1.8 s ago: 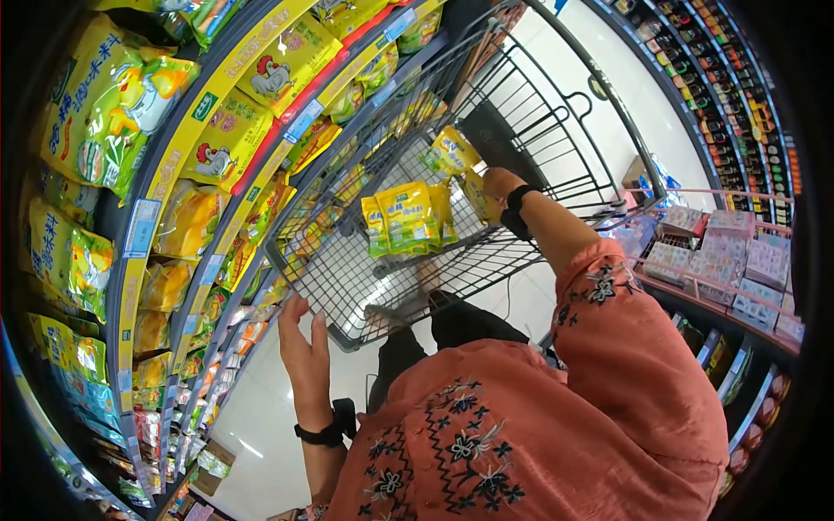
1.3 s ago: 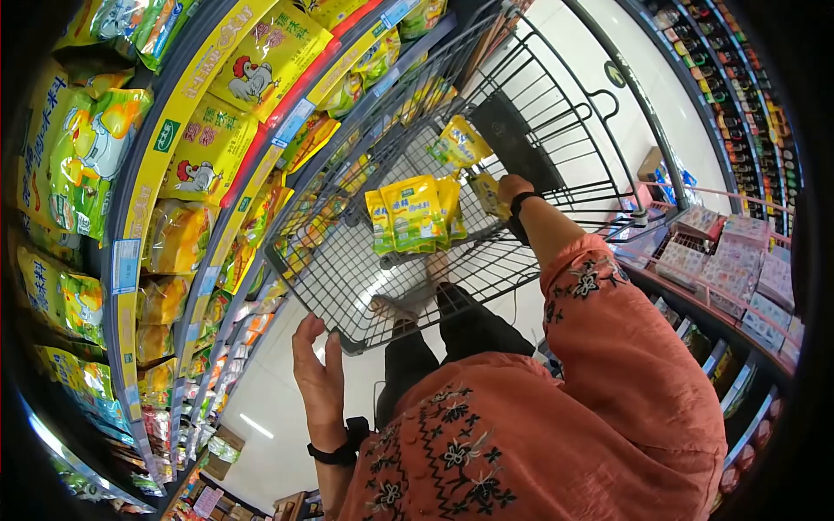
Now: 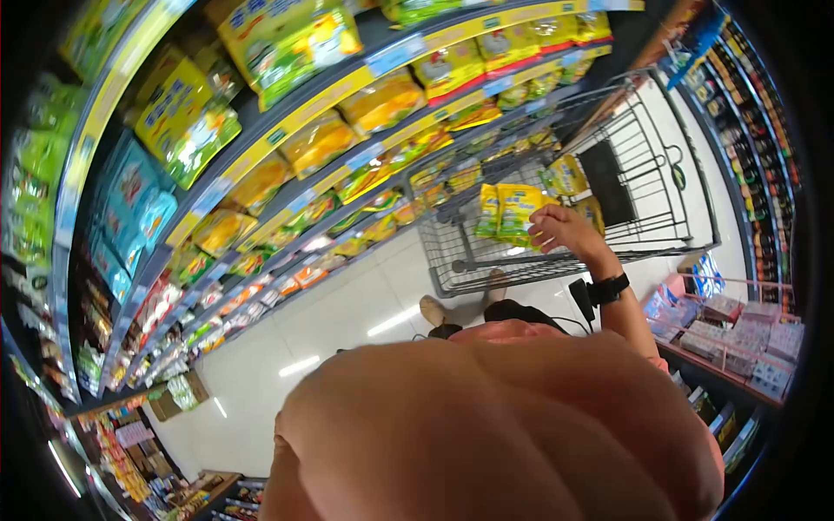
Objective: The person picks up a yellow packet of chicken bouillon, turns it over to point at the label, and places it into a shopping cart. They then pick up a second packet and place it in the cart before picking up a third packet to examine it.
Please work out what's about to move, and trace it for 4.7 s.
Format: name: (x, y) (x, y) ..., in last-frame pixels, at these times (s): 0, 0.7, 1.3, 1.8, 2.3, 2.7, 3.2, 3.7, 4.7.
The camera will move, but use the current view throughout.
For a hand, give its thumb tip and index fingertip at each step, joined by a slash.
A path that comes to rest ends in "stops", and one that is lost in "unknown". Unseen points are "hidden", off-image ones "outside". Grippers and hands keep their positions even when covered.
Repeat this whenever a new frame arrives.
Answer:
yellow chicken bouillon packet: (517, 214) (517, 214) (517, 214) (516, 215) (518, 208) (524, 172) (442, 165) (239, 217) (206, 229)
left hand: (432, 499)/(554, 360) (384, 214)/(411, 227) (430, 219)/(443, 228) (446, 217)/(456, 227) (457, 223)/(467, 233) (440, 215)/(448, 221) (394, 221)/(392, 168) (205, 268)/(244, 222) (212, 297)/(237, 241)
right hand: (539, 218)/(534, 223) (545, 189)/(540, 191) (534, 215)/(535, 224) (529, 229)/(533, 232) (526, 212)/(524, 211) (542, 180)/(534, 177) (468, 230)/(461, 217) (272, 322)/(269, 308) (229, 339)/(221, 314)

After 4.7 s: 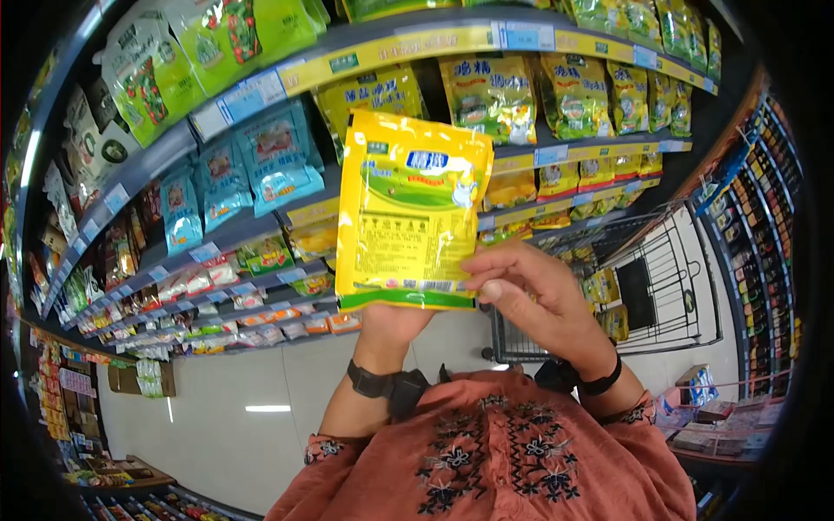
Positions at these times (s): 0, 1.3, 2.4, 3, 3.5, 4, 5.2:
yellow chicken bouillon packet: (412, 211) (504, 164) outside outside outside outside outside
left hand: (413, 267)/(429, 236) (487, 205)/(476, 168) outside outside outside (381, 2)/outside (500, 152)/(498, 115)
right hand: (490, 290)/(475, 272) (546, 200)/(519, 173) (574, 234)/(556, 228) (559, 233)/(540, 230) (547, 242)/(530, 241) (541, 254)/(524, 254) (559, 287)/(545, 289)

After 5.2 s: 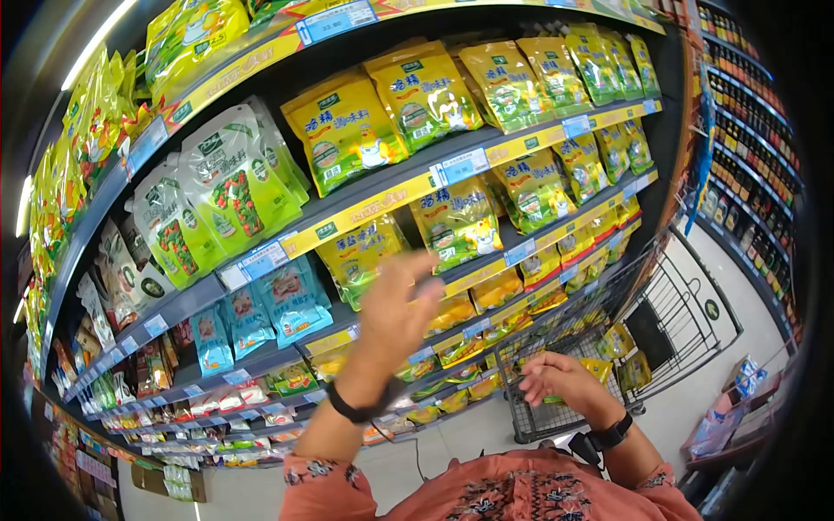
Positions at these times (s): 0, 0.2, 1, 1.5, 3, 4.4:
left hand: (440, 289)/(432, 262) (485, 396)/(479, 376) (531, 404)/(513, 393) (553, 407)/(534, 398) (565, 339)/(555, 325) (572, 342)/(550, 309)
right hand: (537, 368)/(528, 372) (545, 363)/(536, 367) (597, 333)/(586, 339) (611, 334)/(603, 339) (605, 351)/(584, 318) (595, 362)/(571, 328)

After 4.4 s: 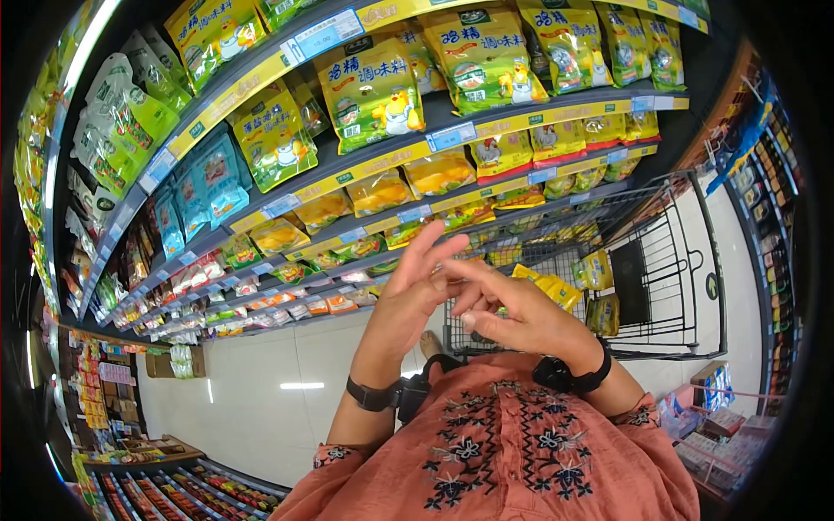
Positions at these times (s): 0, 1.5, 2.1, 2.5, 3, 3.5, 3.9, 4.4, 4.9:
yellow chicken bouillon packet: (526, 277) (526, 277) (526, 277) (526, 277) (526, 277) (526, 277) (526, 277) (531, 280) (548, 271)
left hand: (444, 281)/(439, 225) (469, 291)/(465, 301) (492, 265)/(501, 263) (463, 262)/(463, 285) (457, 267)/(464, 284) (462, 269)/(467, 285) (462, 273)/(467, 290) stops
right hand: (469, 321)/(447, 263) (496, 314)/(478, 289) (535, 280)/(522, 258) (592, 223)/(587, 225) (552, 290)/(550, 294) (541, 299)/(541, 304) (535, 303)/(535, 309) (532, 302)/(533, 304) (530, 278)/(526, 282)

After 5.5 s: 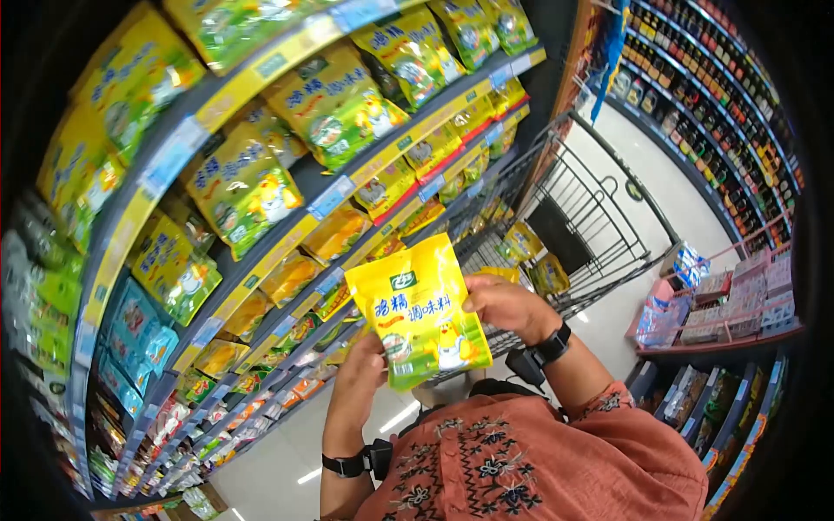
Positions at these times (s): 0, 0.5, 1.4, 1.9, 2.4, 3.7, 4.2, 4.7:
yellow chicken bouillon packet: (418, 311) (282, 437) (278, 414) (248, 405) (236, 405) (214, 412) (205, 404) (226, 394)
left hand: (376, 356)/(382, 335) (307, 430)/(303, 397) (219, 434)/(208, 384) (208, 437)/(199, 388) (198, 452)/(201, 458) (209, 411)/(221, 397) (235, 413)/(236, 382) (241, 404)/(243, 388)
right hand: (462, 305)/(434, 296) (346, 395)/(326, 372) (357, 367)/(343, 348) (317, 366)/(311, 351) (290, 367)/(287, 353) (271, 383)/(271, 365) (247, 381)/(246, 363) (262, 338)/(259, 322)

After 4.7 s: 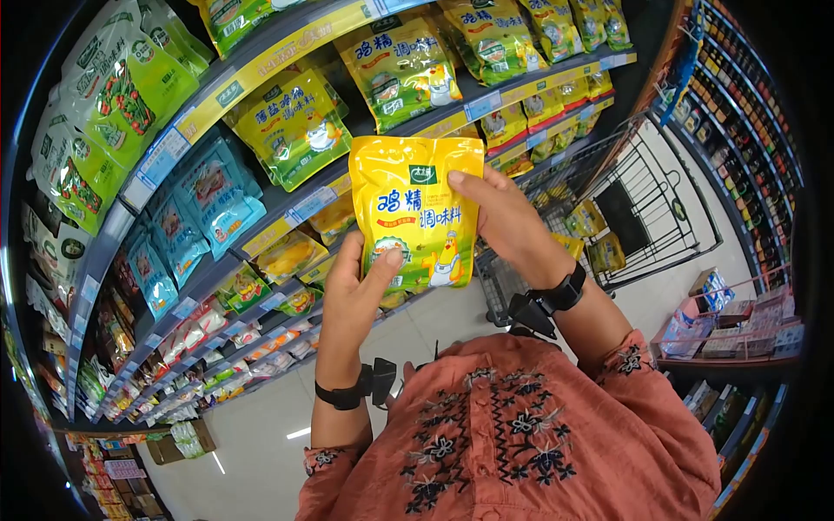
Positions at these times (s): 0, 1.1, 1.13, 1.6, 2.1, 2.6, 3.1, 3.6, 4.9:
yellow chicken bouillon packet: (416, 212) (275, 210) (274, 211) (271, 213) (228, 232) (213, 250) (212, 251) (214, 252) outside
left hand: (397, 250)/(391, 240) (328, 228)/(361, 220) (329, 228)/(362, 220) (333, 220)/(361, 230) (278, 219)/(310, 234) (259, 234)/(295, 246) (256, 236)/(285, 239) (257, 230)/(288, 236) outside
right hand: (454, 174)/(436, 169) (344, 155)/(345, 155) (344, 155)/(344, 154) (337, 151)/(343, 148) (347, 332)/(278, 318) (327, 355)/(276, 336) (330, 352)/(281, 331) (328, 347)/(281, 329) outside

